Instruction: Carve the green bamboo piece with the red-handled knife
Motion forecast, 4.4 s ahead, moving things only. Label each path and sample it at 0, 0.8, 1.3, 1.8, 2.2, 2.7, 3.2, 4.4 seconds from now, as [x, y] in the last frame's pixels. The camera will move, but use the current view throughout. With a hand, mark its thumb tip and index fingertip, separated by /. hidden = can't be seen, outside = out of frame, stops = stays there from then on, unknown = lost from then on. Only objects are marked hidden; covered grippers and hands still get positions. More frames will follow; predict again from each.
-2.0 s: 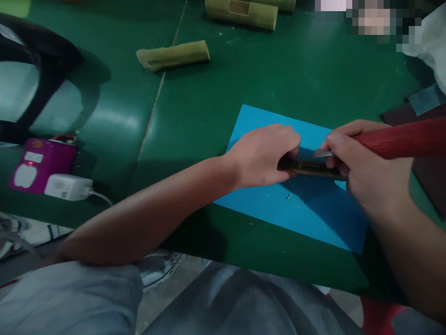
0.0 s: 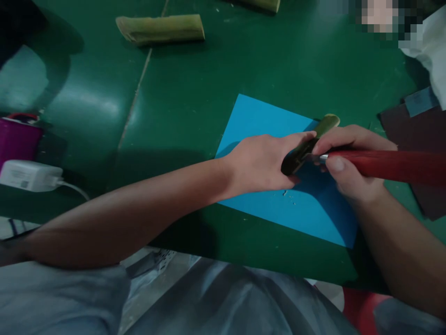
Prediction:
thin green bamboo piece: [310, 144] [307, 162] [302, 162] [303, 166] [302, 166] [301, 166] [303, 165] [310, 151]
red-handled carving knife: [387, 166] [388, 173] [379, 171] [384, 165] [380, 159] [377, 160] [387, 158] [257, 179]
left hand: [294, 175]/[311, 135] [288, 183]/[303, 172] [287, 181]/[300, 168] [286, 181]/[273, 173] [284, 185]/[274, 178] [283, 184]/[277, 179] [285, 183]/[271, 179] [291, 185]/[293, 151]
right hand: [315, 159]/[316, 155] [309, 161]/[315, 166] [303, 160]/[308, 168] [303, 154]/[310, 166] [302, 158]/[310, 169] [298, 161]/[308, 169] [311, 149]/[312, 160] [293, 165]/[304, 121]

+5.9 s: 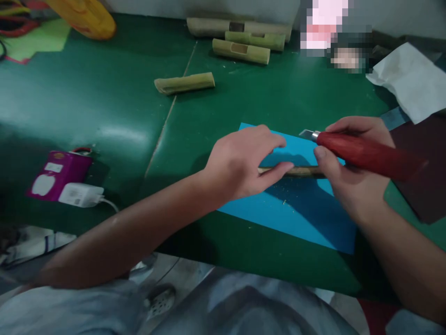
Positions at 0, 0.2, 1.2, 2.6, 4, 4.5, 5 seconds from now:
thin green bamboo piece: [301, 172] [299, 173] [291, 181] stops
red-handled carving knife: [362, 153] [375, 151] [347, 158] [341, 160] [353, 168] [361, 159] [345, 162]
left hand: [291, 166]/[284, 151] [274, 176]/[263, 172] [274, 179]/[272, 174] [272, 180]/[275, 172] [272, 180]/[275, 172] [273, 180]/[275, 171] [273, 181]/[272, 174]
right hand: [307, 152]/[321, 137] [320, 136]/[325, 140] [290, 174]/[294, 171] [287, 171]/[289, 169] [294, 171]/[294, 175] [301, 166]/[303, 171] [289, 173]/[290, 172]

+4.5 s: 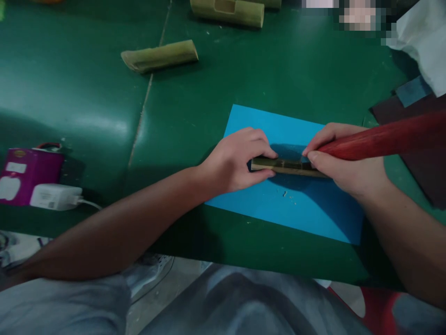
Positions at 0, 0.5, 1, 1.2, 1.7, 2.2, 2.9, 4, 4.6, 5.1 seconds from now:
red-handled carving knife: [380, 140] [360, 145] [360, 143] [362, 140] [357, 143] [359, 142] [361, 150] [361, 144] stops
right hand: [304, 152]/[307, 158] [290, 161]/[292, 159] [288, 156]/[293, 155] [290, 156]/[294, 155] [284, 156]/[292, 156] [288, 154]/[291, 154] [290, 160]/[288, 159] [288, 160]/[295, 152] stops

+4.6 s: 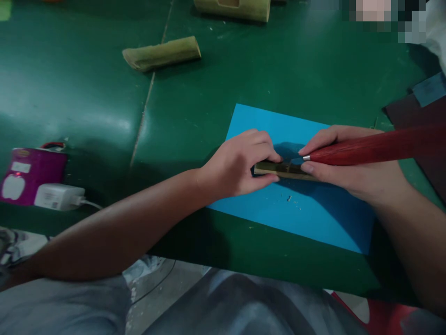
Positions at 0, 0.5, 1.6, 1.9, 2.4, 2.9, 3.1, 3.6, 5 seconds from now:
red-handled carving knife: [376, 148] [375, 147] [380, 159] [382, 148] [377, 154] [383, 159] [387, 143] [379, 145] [383, 143]
right hand: [295, 164]/[300, 154] [296, 167]/[301, 155] [300, 163]/[302, 162] [302, 161]/[305, 157] [300, 164]/[301, 162] [308, 160]/[311, 163] [314, 155]/[321, 159] [301, 159]/[306, 158] [304, 159]/[315, 160]

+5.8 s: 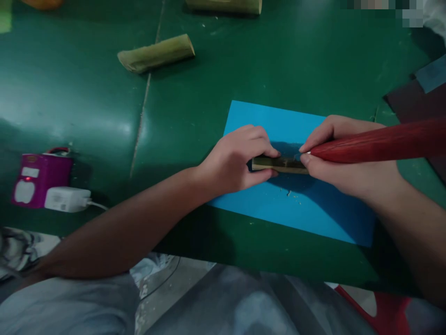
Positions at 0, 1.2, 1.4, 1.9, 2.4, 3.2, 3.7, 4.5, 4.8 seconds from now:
red-handled carving knife: [378, 145] [384, 127] [384, 125] [385, 126] [381, 129] [379, 132] [377, 138] stops
right hand: [299, 155]/[302, 157] [310, 148]/[322, 151] [309, 147]/[321, 149] [303, 146]/[316, 151] [296, 149]/[309, 151] [301, 151]/[306, 152] [301, 153]/[307, 158] [295, 150]/[302, 150] [294, 150]/[302, 152]

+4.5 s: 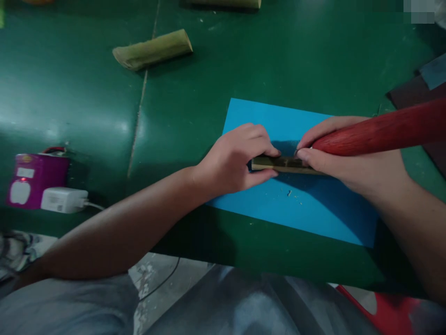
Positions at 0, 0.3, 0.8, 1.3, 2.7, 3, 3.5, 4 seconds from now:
red-handled carving knife: [378, 133] [378, 135] [377, 144] [379, 136] [377, 137] [378, 146] [385, 133] [384, 134]
right hand: [294, 149]/[302, 149] [294, 149]/[302, 151] [298, 149]/[303, 156] [295, 148]/[299, 152] [294, 151]/[299, 152] [300, 150]/[307, 155] [308, 146]/[318, 154] [304, 145]/[316, 154]

